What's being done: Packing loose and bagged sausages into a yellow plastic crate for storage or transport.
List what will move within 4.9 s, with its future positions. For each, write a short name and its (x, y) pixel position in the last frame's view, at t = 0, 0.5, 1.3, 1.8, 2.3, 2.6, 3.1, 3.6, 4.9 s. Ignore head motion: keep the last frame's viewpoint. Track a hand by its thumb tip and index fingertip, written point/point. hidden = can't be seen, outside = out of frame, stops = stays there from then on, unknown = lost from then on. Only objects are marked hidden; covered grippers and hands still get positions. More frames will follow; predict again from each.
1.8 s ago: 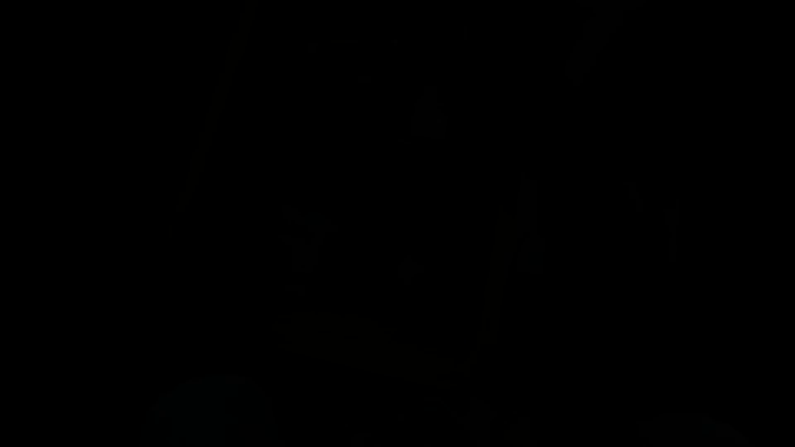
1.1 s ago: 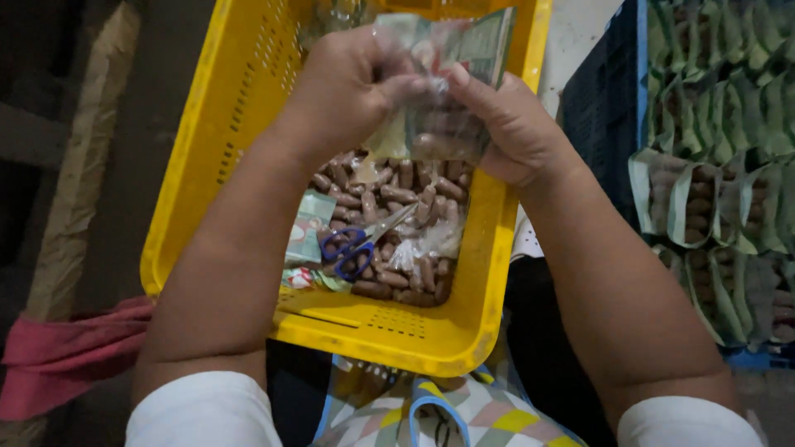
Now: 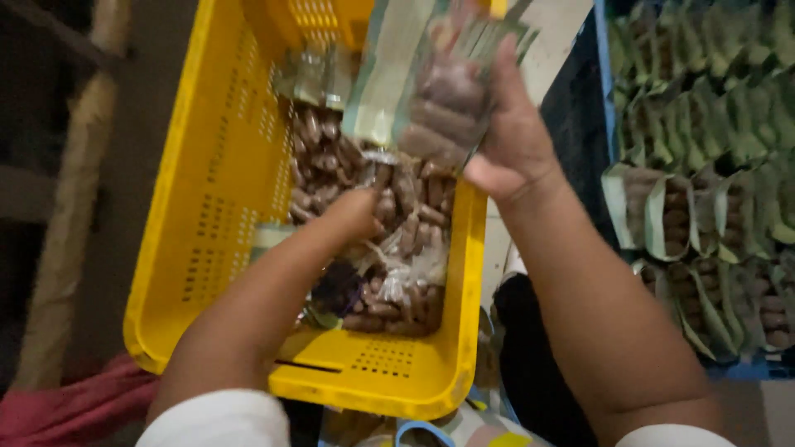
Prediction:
green and clear sausage pouch: (429, 84) (399, 110) (397, 120) (379, 144) (388, 136) (389, 144) (388, 160) (413, 127) (411, 115)
plastic-wrapped sausage links: (383, 209) (301, 96) (328, 110) (348, 128) (343, 130) (371, 128) hidden hidden hidden
left hand: (377, 227)/(373, 214) (294, 94)/(272, 78) (302, 101)/(281, 112) (306, 122)/(299, 138) (296, 124)/(279, 146) (333, 138)/(328, 157) (353, 146)/(338, 156) (335, 134)/(305, 109) (320, 127)/(308, 101)
right hand: (513, 47)/(440, 56) (464, 64)/(395, 85) (438, 70)/(393, 99) (387, 129)/(378, 129) (400, 117)/(392, 119) (389, 132)/(386, 124) (373, 138)/(380, 137) (438, 101)/(407, 88) (503, 41)/(425, 89)

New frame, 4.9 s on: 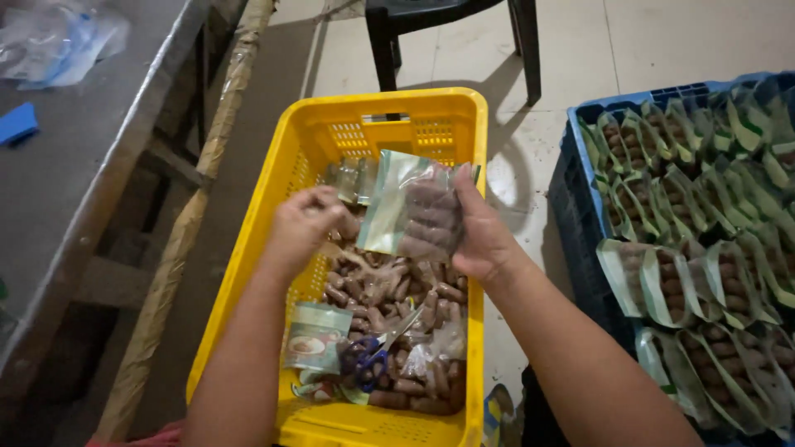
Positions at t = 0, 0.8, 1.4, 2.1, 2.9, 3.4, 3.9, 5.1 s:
green and clear sausage pouch: (414, 207) (220, 297) (246, 308) (339, 320) outside outside outside hidden
plastic-wrapped sausage links: (342, 221) (366, 215) (380, 217) (393, 219) hidden hidden hidden hidden
left hand: (350, 218)/(342, 200) (353, 217)/(338, 212) (363, 228)/(351, 229) (355, 218)/(342, 227) outside unknown
right hand: (474, 156)/(423, 189) (430, 198)/(382, 215) (394, 225)/(388, 225) (415, 211)/(391, 223) (448, 196)/(420, 199) (458, 206)/(432, 206) (466, 226)/(405, 222) (444, 213)/(421, 215)

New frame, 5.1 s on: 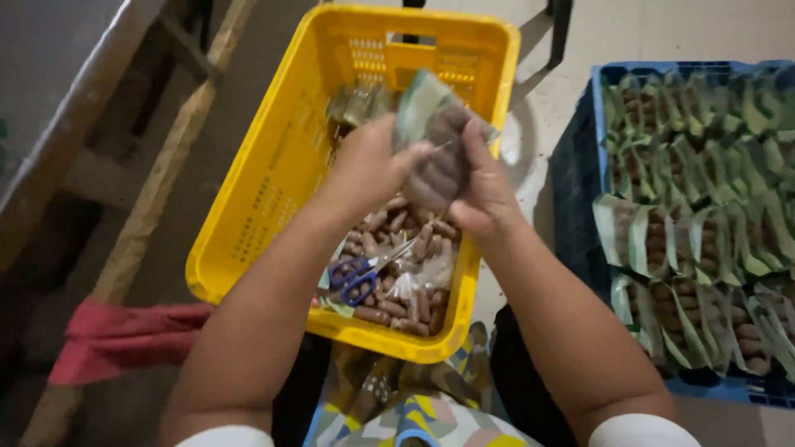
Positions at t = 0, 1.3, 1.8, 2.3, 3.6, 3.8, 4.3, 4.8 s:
green and clear sausage pouch: (437, 140) (400, 94) (381, 102) stops
green and clear sausage pouch: hidden hidden (324, 275) (340, 218) (460, 146) (448, 153) (460, 131) (436, 147)
left hand: (442, 160)/(410, 148) (427, 119)/(422, 114) (329, 249)/(335, 217) (323, 175)/(331, 184) (348, 178)/(352, 176) (436, 135)/(433, 115) (394, 109)/(391, 120) (356, 149)/(349, 149)
right hand: (474, 114)/(448, 117) (560, 83)/(576, 88) (408, 184)/(394, 153) (402, 169)/(395, 160) (467, 113)/(457, 99) (440, 117)/(437, 103) (466, 106)/(461, 99) (456, 116)/(445, 98)

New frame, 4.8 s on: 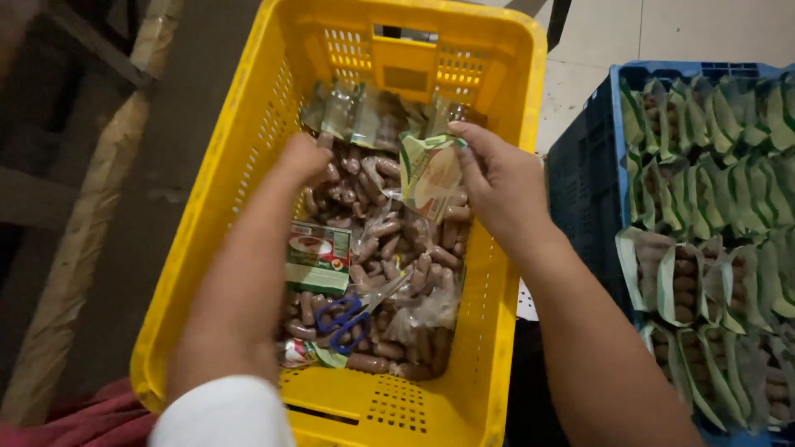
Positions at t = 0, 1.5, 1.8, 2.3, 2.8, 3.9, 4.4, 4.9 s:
green and clear sausage pouch: (432, 174) (410, 164) (408, 169) (488, 127) (492, 111) (526, 119) (495, 130) (454, 151)
plastic-wrapped sausage links: (325, 171) (389, 186) (422, 178) (480, 163) (479, 165) (509, 163) (487, 181) (453, 201)
plastic-wrapped sausage links: hidden hidden hidden hidden hidden hidden (406, 177) (411, 140)
left hand: (332, 158)/(323, 157) (384, 202)/(364, 207) (368, 207)/(357, 218) (376, 166)/(375, 159) (362, 157)/(363, 154) (411, 119)/(400, 118) (410, 183)/(402, 180) (399, 152)/(398, 144)
right hand: (464, 151)/(450, 127) (405, 189)/(401, 178) (415, 185)/(412, 175) (521, 123)/(485, 99) (530, 123)/(486, 108) (535, 109)/(514, 106) (524, 120)/(478, 123) (478, 136)/(441, 133)

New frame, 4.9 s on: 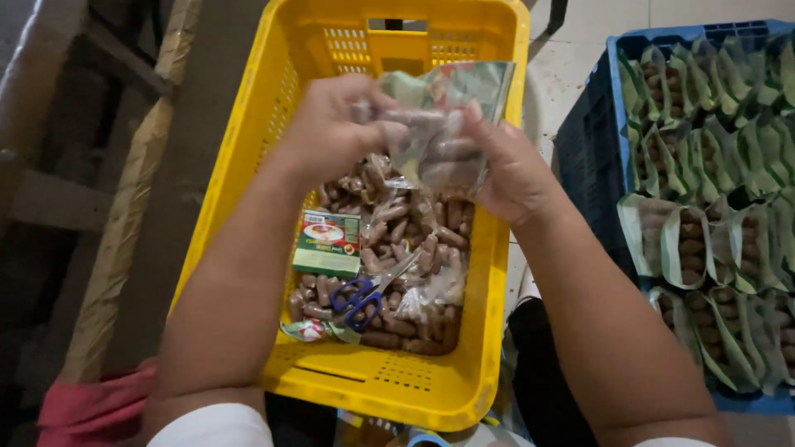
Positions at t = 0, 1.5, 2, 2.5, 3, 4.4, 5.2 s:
green and clear sausage pouch: (447, 127) (486, 105) (448, 133) (476, 132) (536, 107) (425, 169) (450, 128)
plastic-wrapped sausage links: (450, 174) (494, 150) (460, 179) hidden hidden hidden hidden
plastic-wrapped sausage links: (407, 119) (513, 100) (472, 130) hidden hidden hidden hidden
plastic-wrapped sausage links: hidden hidden hidden hidden (463, 199) (419, 147) hidden
left hand: (397, 131)/(396, 123) (411, 171)/(402, 165) (402, 123)/(404, 110) (457, 103)/(438, 111) (467, 198)/(463, 188) (402, 152)/(389, 154) unknown
right hand: (466, 109)/(436, 111) (565, 67)/(522, 88) (534, 88)/(458, 89) (510, 96)/(487, 84) (598, 77)/(535, 59) (437, 144)/(426, 156) (492, 115)/(452, 119)

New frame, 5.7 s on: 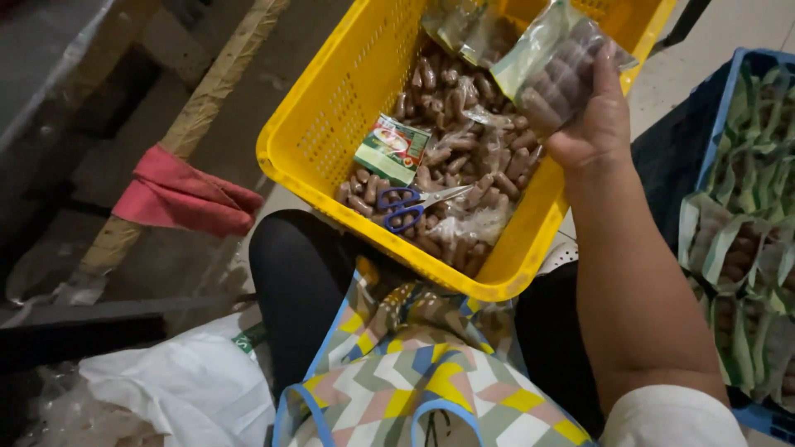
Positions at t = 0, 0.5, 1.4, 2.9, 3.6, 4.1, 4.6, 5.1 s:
green and clear sausage pouch: (556, 68) (537, 79) (530, 78) (520, 38) (520, 38) (520, 38) hidden hidden
green printed chicken longganisa pouch: (391, 149) (391, 149) (391, 149) (391, 149) (398, 164) (468, 50) (532, 41) (528, 45)
right hand: (607, 46)/(569, 43) (586, 43)/(578, 96) (582, 52)/(555, 58) (714, 29)/(708, 19) (614, 31)/(608, 28) (536, 68)/(554, 46) (550, 57)/(559, 79) (569, 66)/(575, 14)

